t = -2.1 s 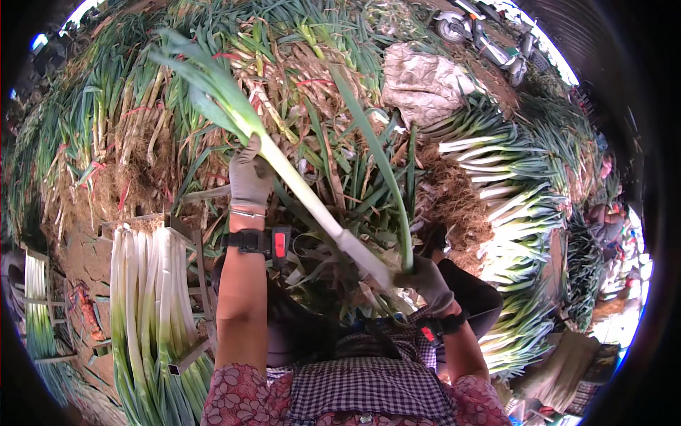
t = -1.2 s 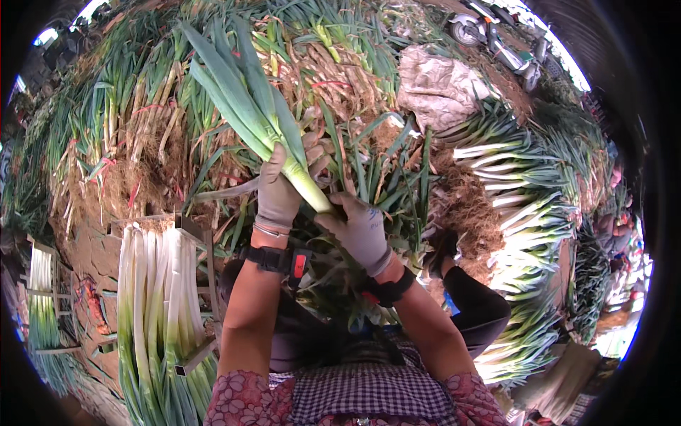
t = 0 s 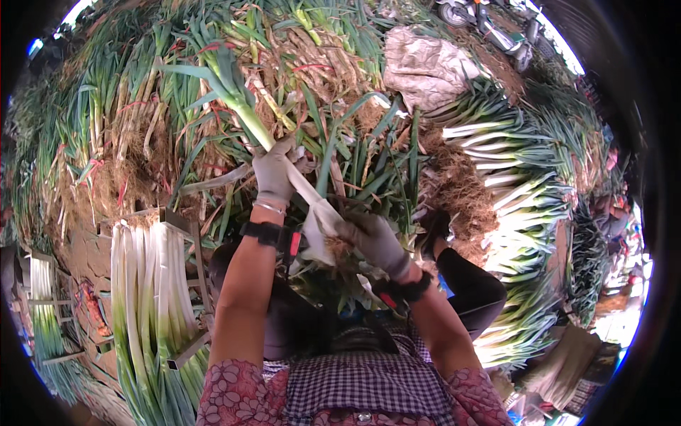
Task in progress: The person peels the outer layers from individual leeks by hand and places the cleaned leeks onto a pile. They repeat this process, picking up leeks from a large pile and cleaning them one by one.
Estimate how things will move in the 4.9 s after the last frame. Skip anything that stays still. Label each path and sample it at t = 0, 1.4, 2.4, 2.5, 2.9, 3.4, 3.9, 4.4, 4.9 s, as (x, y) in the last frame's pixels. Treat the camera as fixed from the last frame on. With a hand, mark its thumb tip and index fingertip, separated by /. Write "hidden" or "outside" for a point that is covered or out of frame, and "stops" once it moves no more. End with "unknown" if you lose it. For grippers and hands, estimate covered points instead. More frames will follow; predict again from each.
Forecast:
thick leek with broad leaves: (271, 149) (302, 137) (290, 129) (293, 130) (291, 130) (303, 133) (385, 76) (521, 168) (502, 147)
left hand: (292, 136)/(292, 138) (311, 135)/(312, 137) (313, 137)/(310, 136) (312, 137)/(309, 134) (306, 130)/(307, 132) (323, 138)/(315, 142) (399, 125)/(391, 116) (376, 216)/(377, 206) (365, 195)/(362, 192)
right hand: (341, 230)/(341, 224) (366, 214)/(374, 189) (353, 200)/(359, 191) (353, 209)/(358, 200) (379, 242)/(384, 226) (361, 223)/(363, 212) (375, 211)/(370, 204) (466, 165)/(463, 166) (461, 153)/(462, 159)

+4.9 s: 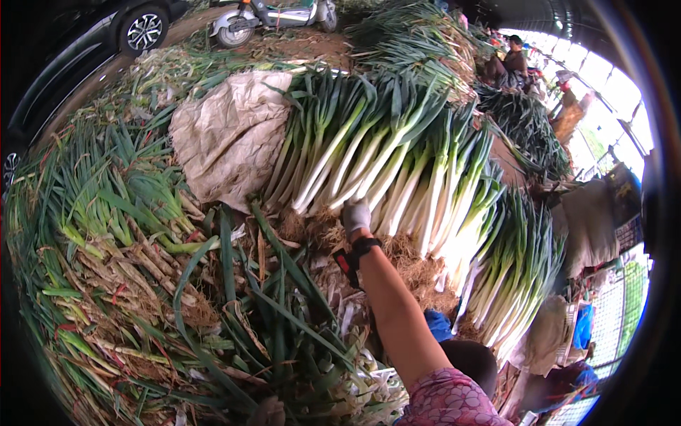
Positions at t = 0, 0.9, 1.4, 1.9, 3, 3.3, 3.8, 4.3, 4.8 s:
thick leek with broad leaves: (388, 151) (371, 165) hidden hidden hidden hidden hidden hidden hidden
bunch of unpeeled leeks: hidden hidden (151, 248) (151, 248) (121, 255) (126, 248) (99, 278) (144, 308) (183, 335)
left hand: (281, 409)/(277, 399) (287, 407)/(285, 396) outside/(257, 417) outside/(242, 425) (156, 319)/(151, 312) (149, 288)/(152, 282) (126, 328)/(134, 318) (214, 361)/(213, 354) (295, 409)/(279, 403)
right hand: (347, 202)/(353, 205) (306, 262)/(305, 252) (189, 278)/(176, 259) (158, 284)/(150, 236) (177, 285)/(178, 267) (174, 277)/(181, 256) (153, 331)/(163, 301) (221, 359)/(218, 331) (311, 406)/(303, 393)

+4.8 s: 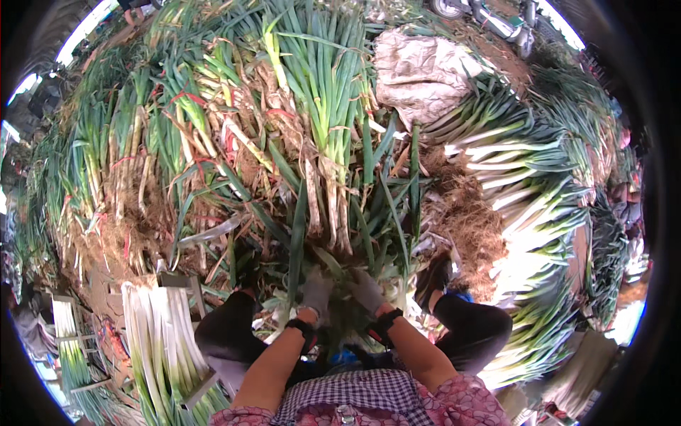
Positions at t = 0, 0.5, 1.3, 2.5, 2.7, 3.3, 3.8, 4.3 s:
slender leek: hidden hidden (341, 152) (310, 223) (307, 225) (278, 240) (234, 242) (226, 217)
left hand: (333, 277)/(322, 265) (347, 345)/(346, 331) (284, 244)/(292, 233) (304, 221)/(317, 210) (302, 240)/(307, 223) (267, 233)/(271, 229) (231, 232)/(239, 231) (234, 225)/(236, 228)
right hand: (348, 281)/(350, 268) (370, 358)/(366, 343) (344, 249)/(346, 240) (369, 321)/(370, 308) (322, 261)/(334, 237) (299, 249)/(302, 234) (393, 289)/(401, 286) (330, 251)/(331, 245)

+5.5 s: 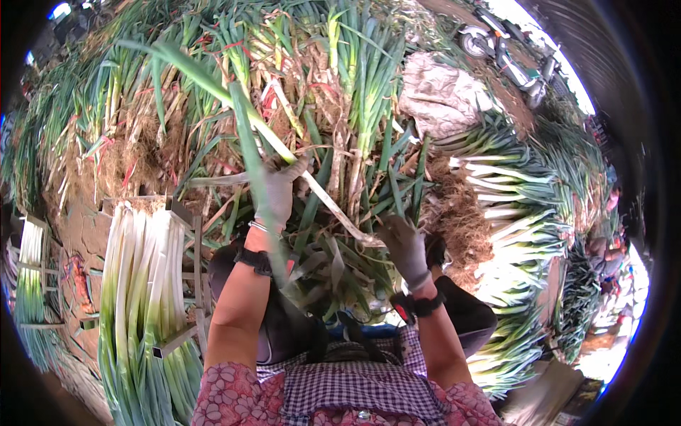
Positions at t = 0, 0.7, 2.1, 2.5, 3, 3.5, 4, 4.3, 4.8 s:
slender leek: (277, 145) (273, 160) (264, 154) (266, 171) (443, 197) (496, 371) (475, 378) hidden hidden
long leek: hidden hidden hidden hidden hidden hidden hidden (379, 149) (368, 134)
left hand: (305, 160)/(304, 167) (295, 148)/(300, 160) (276, 142)/(285, 156) (275, 177)/(265, 171) (410, 142)/(413, 155) (486, 266)/(478, 264) (371, 225)/(365, 225) (340, 211)/(334, 217) (330, 180)/(338, 182)
right hand: (376, 235)/(383, 221) (313, 181)/(321, 168) (375, 255)/(377, 234) (355, 279)/(358, 256) (454, 269)/(467, 251) (434, 372)/(436, 371) (439, 387)/(432, 385) (521, 276)/(523, 264) (343, 203)/(350, 203)

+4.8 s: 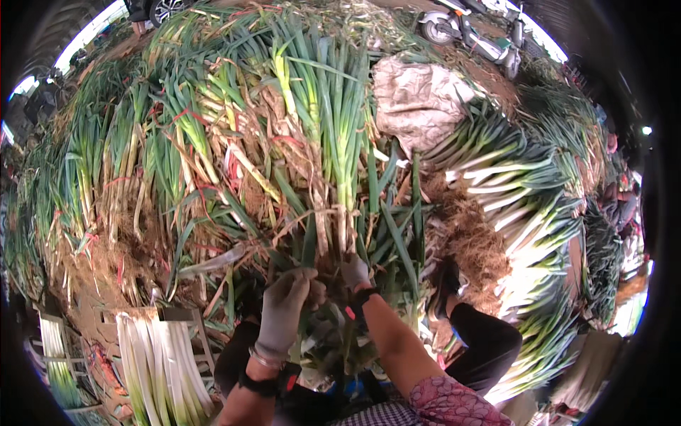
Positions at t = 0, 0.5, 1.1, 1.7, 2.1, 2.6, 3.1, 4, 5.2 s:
long leek: (345, 181) (340, 167) (325, 254) (264, 236) (230, 266) (305, 265) (257, 257) (266, 274) (217, 283)
left hand: (305, 280)/(315, 276) (304, 283)/(313, 279) (316, 228)/(319, 216) (246, 244)/(257, 229) (213, 245)/(217, 233) (290, 262)/(290, 239) (261, 248)/(239, 223) (255, 265)/(282, 233) (187, 249)/(178, 233)
right hand: (338, 259)/(345, 255) (329, 263)/(328, 255) (397, 370)/(394, 346) (276, 287)/(278, 259) (367, 339)/(357, 335) (320, 277)/(322, 259) (340, 325)/(347, 311) (327, 296)/(328, 293) (388, 336)/(394, 322)

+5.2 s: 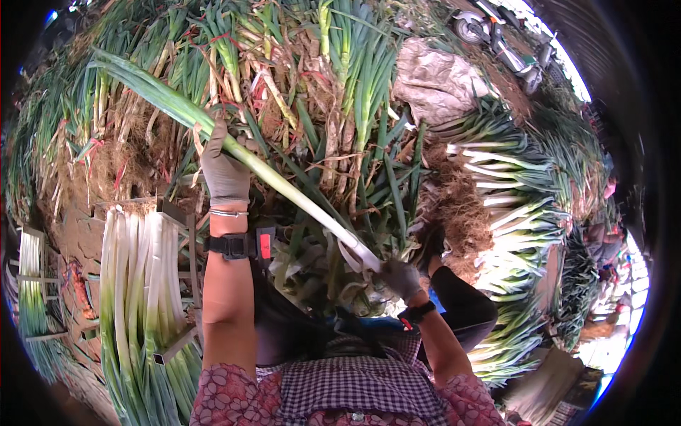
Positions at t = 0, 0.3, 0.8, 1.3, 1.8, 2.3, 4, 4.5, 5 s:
long leek: (245, 157) (255, 151) (249, 148) (257, 144) (282, 143) (300, 162) (284, 144) (511, 99) (511, 178)
left hand: (225, 121)/(218, 109) (228, 114)/(236, 115) (245, 117)/(257, 107) (247, 122)/(277, 101) (276, 115)/(289, 114) (312, 152)/(311, 157) (284, 129)/(292, 129) (496, 152)/(502, 129) (339, 218)/(340, 212)
right hand: (377, 270)/(384, 259) (356, 257)/(361, 243) (385, 283)/(384, 270) (356, 277)/(347, 261) (363, 259)/(350, 264) (379, 287)/(369, 288) (422, 244)/(425, 222) (427, 203)/(421, 200) (464, 182)/(462, 177)

